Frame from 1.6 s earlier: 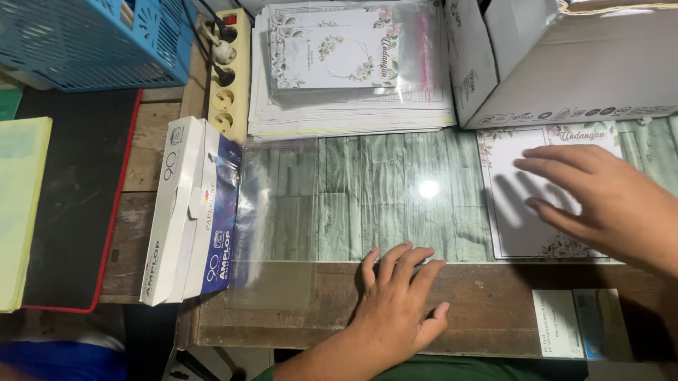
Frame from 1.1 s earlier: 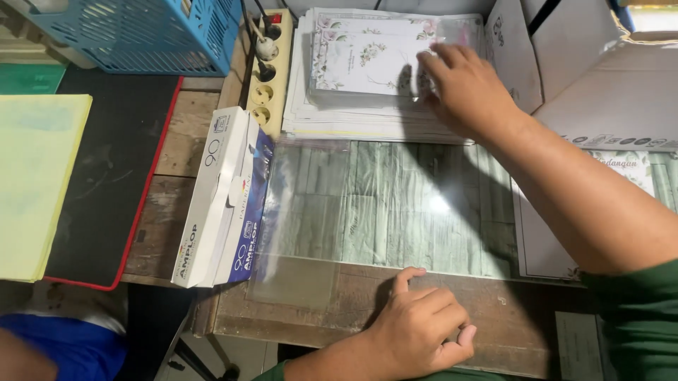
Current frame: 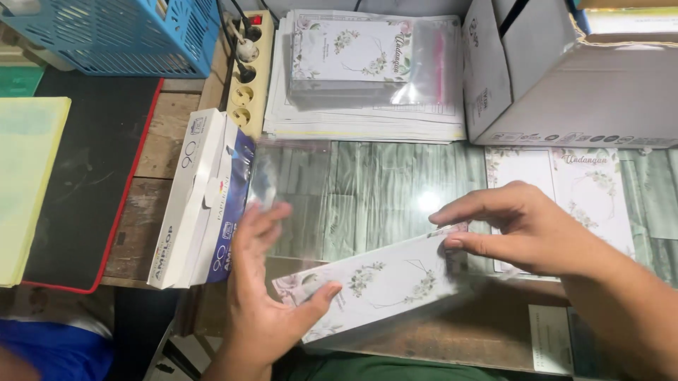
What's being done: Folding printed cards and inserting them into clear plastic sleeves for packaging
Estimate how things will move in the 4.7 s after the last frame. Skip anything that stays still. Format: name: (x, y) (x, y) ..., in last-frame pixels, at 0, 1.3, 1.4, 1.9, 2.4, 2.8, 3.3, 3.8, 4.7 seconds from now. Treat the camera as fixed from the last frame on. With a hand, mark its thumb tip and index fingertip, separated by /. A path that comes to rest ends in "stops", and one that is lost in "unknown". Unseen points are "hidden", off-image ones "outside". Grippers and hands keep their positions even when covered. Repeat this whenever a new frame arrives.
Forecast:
floral invitation card: (373, 286) (357, 231) (357, 231) (351, 230) (358, 238) (423, 193) (475, 141) (452, 162) (448, 165)
clear plastic sleeve: (392, 286) (385, 224) (385, 224) (379, 227) (382, 235) (371, 208) (303, 221) (288, 223) (283, 225)
left hand: (337, 285)/(256, 205) (305, 240)/(295, 237) (304, 239)/(295, 237) (305, 239)/(292, 237) (312, 246)/(302, 242) (291, 239)/(284, 233) (238, 266)/(251, 258) (269, 266)/(241, 242) (315, 272)/(316, 262)
right hand: (452, 247)/(431, 223) (475, 205)/(472, 189) (476, 205)/(473, 191) (478, 213)/(469, 200) (471, 232)/(437, 223) (511, 169)/(499, 157) (539, 153)/(531, 144) (514, 163)/(507, 154) (512, 163)/(502, 159)

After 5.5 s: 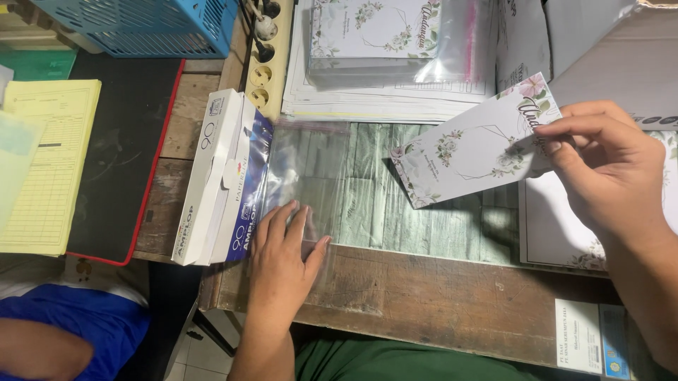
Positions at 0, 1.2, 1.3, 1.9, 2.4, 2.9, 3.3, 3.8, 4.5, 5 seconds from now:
floral invitation card: (476, 145) (450, 230) (451, 233) (453, 235) (446, 206) (463, 196) (429, 203) stops
left hand: (327, 239)/(306, 208) (458, 298)/(391, 188) (465, 306)/(397, 189) (456, 294)/(403, 190) (444, 283)/(401, 188) (408, 264)/(448, 222) (364, 258)/(430, 230) (383, 272)/(426, 239) (393, 274)/(426, 238) (404, 274)/(430, 238)
right hand: (545, 141)/(544, 131) (478, 230)/(473, 151) (476, 236)/(470, 158) (475, 234)/(473, 155) (471, 216)/(452, 198) (459, 274)/(437, 266) (564, 367)/(521, 346) (464, 275)/(446, 225) (467, 253)/(449, 217) (470, 261)/(453, 227)

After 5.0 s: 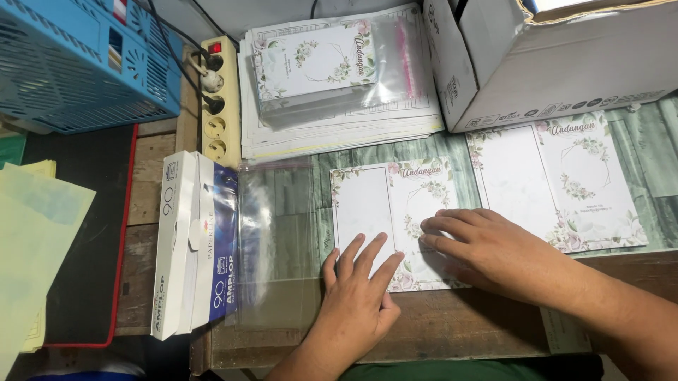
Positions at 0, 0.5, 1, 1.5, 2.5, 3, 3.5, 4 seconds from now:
left hand: (384, 297)/(401, 257) (394, 295)/(402, 255) (403, 294)/(403, 253) (410, 294)/(402, 254) (409, 316)/(410, 265) (409, 314)/(403, 252) (405, 295)/(396, 284) (404, 292)/(398, 279)
right hand: (443, 270)/(421, 241) (455, 274)/(426, 240) (453, 265)/(434, 233) (448, 265)/(432, 232) (426, 242)/(408, 222) (420, 212)/(399, 190) (402, 255)/(397, 183) (391, 191)/(400, 184)

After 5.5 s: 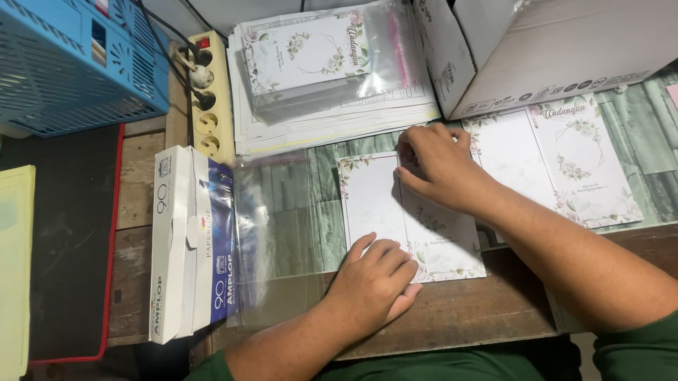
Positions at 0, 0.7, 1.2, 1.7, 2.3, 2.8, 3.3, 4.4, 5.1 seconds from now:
floral invitation card: (408, 217) (410, 226) (417, 224) (391, 191) (392, 197) (400, 197) (496, 164) (532, 164) (532, 164)
left hand: (415, 285)/(410, 273) (417, 291)/(420, 264) (388, 250)/(333, 190) (345, 218)/(348, 239) (345, 226)/(321, 194) (353, 222)/(325, 185) (369, 224)/(352, 181) (384, 238)/(392, 222) (376, 264)/(353, 262)
right hand: (398, 170)/(406, 160) (403, 170)/(396, 163) (435, 168)/(419, 155) (466, 157)/(461, 103) (429, 201)/(428, 134) (448, 188)/(443, 145) (564, 161)/(571, 156) (606, 147)/(645, 148) (352, 128)/(363, 114)

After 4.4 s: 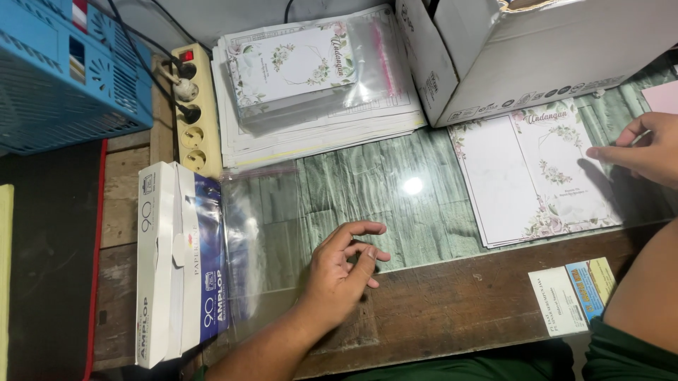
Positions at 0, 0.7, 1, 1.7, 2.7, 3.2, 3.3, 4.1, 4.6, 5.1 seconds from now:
floral invitation card: (291, 64) (291, 64) (291, 64) (294, 65) (288, 123) (388, 216) (387, 238) (323, 192) (323, 194) (339, 208)
clear plastic sleeve: (312, 66) (312, 66) (312, 66) (314, 63) (311, 125) (404, 237) (406, 252) (348, 194) (348, 198) (353, 214)
left hand: (375, 251)/(382, 234) (369, 276)/(346, 275) (396, 369)/(359, 360) (396, 345)/(361, 335) (385, 341)/(344, 334) (312, 249)/(265, 192) (325, 244)/(294, 181) (264, 220)/(267, 206) (263, 219)/(264, 203) (274, 222)/(273, 199)
right hand: (589, 151)/(626, 151) (339, 141)/(351, 126) (313, 89)/(291, 51) (321, 80)/(308, 26) (339, 136)/(342, 122) (449, 231)/(419, 217) (448, 238)/(416, 227) (472, 183)/(464, 173) (479, 184)/(469, 175) (491, 199)/(440, 201)

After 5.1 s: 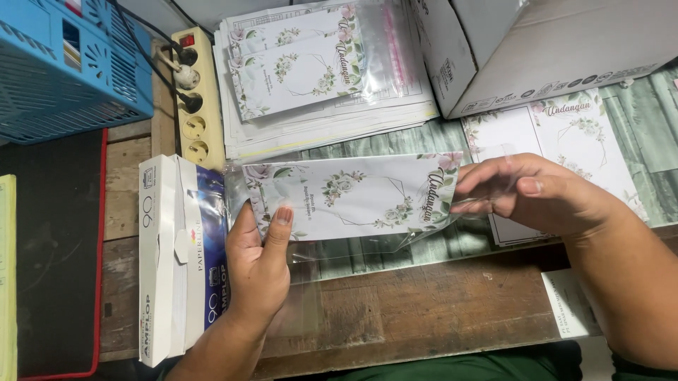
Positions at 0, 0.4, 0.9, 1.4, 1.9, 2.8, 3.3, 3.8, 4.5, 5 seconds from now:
floral invitation card: (352, 197) (355, 196) (361, 192) (455, 116) (450, 126) (436, 139) (436, 138) (438, 136) (434, 147) (436, 174)
clear plastic sleeve: (366, 203) (365, 204) (370, 201) (313, 164) (271, 247) (272, 252) (279, 258) (274, 254) stops
left hand: (285, 210)/(284, 186) (290, 208)/(295, 196) (287, 207)/(294, 198) (253, 211)/(197, 176) (259, 286)/(226, 232) (255, 326)/(251, 306) (298, 330)/(298, 315) (265, 325)/(275, 295) (304, 331)/(276, 283) (310, 312)/(271, 287)
right hand: (517, 190)/(460, 191) (516, 198)/(459, 187) (517, 195)/(462, 182) (551, 105)/(558, 97) (538, 111)/(540, 110) (523, 125)/(525, 117) (520, 125)/(523, 118) (523, 124)/(524, 117) (516, 128)/(515, 123) (503, 134)/(501, 127)

